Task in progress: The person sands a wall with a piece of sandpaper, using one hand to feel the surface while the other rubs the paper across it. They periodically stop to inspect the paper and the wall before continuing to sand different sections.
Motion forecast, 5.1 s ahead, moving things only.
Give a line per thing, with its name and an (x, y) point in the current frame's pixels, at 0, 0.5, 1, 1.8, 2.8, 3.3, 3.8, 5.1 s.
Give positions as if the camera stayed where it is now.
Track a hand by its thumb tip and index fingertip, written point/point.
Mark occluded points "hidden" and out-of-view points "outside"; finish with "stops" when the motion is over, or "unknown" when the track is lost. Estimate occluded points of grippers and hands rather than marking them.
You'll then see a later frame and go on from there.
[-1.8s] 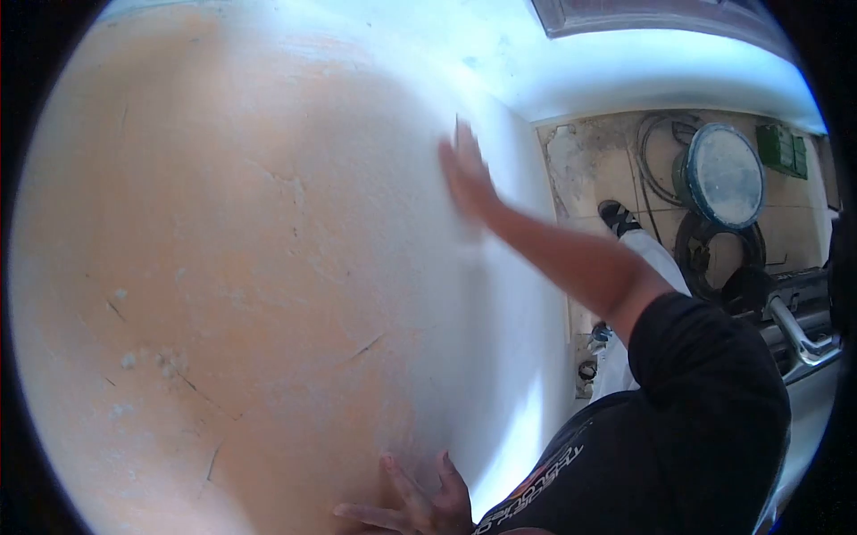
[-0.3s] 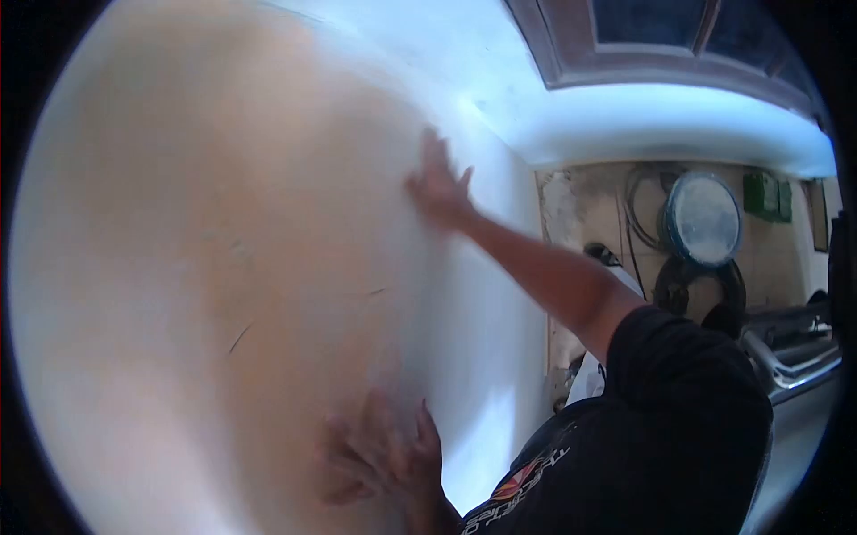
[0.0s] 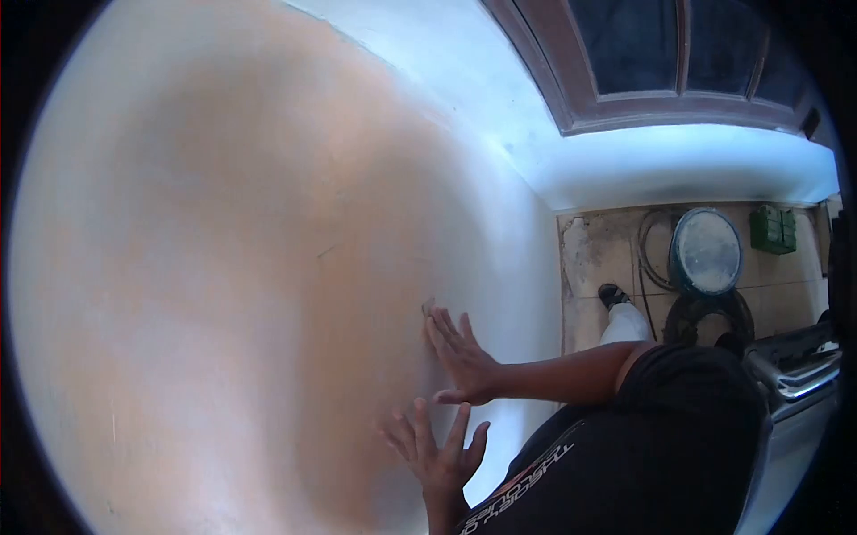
folded piece of sandpaper: (430, 313) (452, 257) (470, 212) hidden hidden (478, 243) hidden (378, 512)
left hand: (478, 424)/(456, 402) (401, 520)/(367, 510) (386, 467)/(342, 465) (408, 312)/(374, 294) (439, 461)/(414, 452) (426, 393)/(395, 386) (433, 393)/(400, 388) (416, 532)/(388, 534)
right hand: (432, 400)/(430, 319) (420, 398)/(434, 333) (445, 224)/(472, 199) (458, 149)/(477, 145) (430, 285)/(468, 255) (454, 245)/(484, 232) (482, 192)/(494, 204) (370, 501)/(330, 493)

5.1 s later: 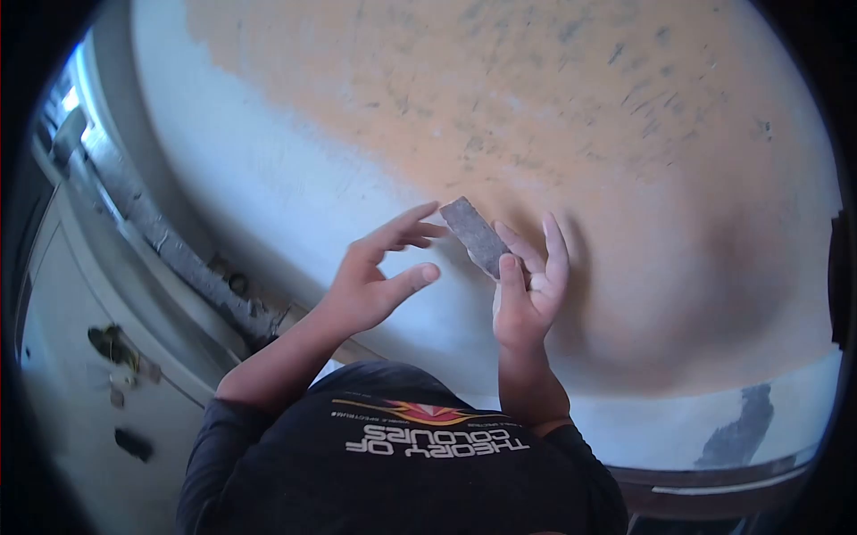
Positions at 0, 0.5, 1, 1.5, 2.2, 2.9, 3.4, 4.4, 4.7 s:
folded piece of sandpaper: (475, 237) (282, 203) (213, 83) (173, 85) (245, 84) (200, 40) (242, 58) (237, 79) (235, 84)
left hand: (434, 268)/(428, 212) (290, 207)/(281, 202) (234, 102)/(216, 85) (183, 94)/(173, 84) (254, 116)/(239, 86) (220, 56)/(212, 42) (240, 78)/(235, 55) (173, 2)/outside (241, 115)/(233, 84)
right hand: (510, 258)/(537, 218) (475, 252)/(475, 224) (315, 82)/(330, 43) (334, 84)/(328, 32) (342, 106)/(322, 38) (340, 98)/(343, 48) (324, 85)/(337, 52) (308, 82)/(331, 71) (306, 77)/(330, 73)

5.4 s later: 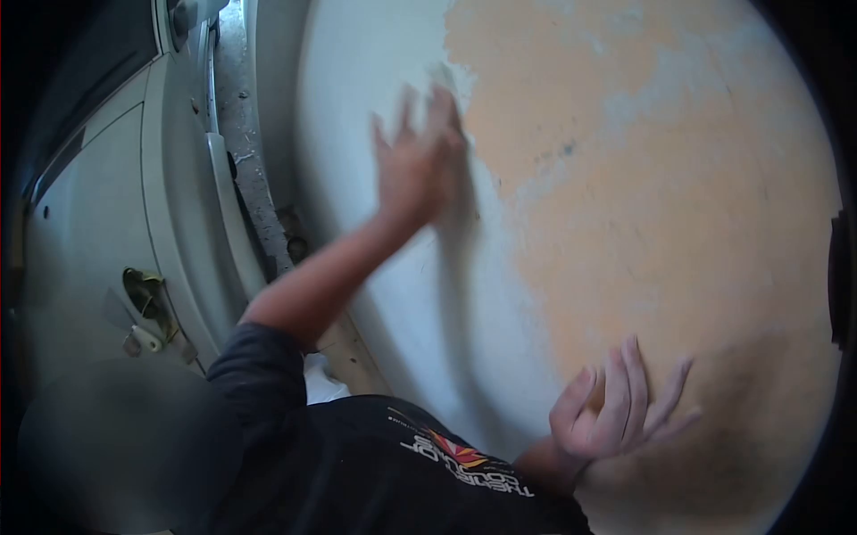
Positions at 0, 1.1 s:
folded piece of sandpaper: (443, 83) (441, 494)
left hand: (454, 143)/(455, 100) (439, 504)/(429, 483)
right hand: (597, 366)/(616, 353) (457, 511)/(460, 486)

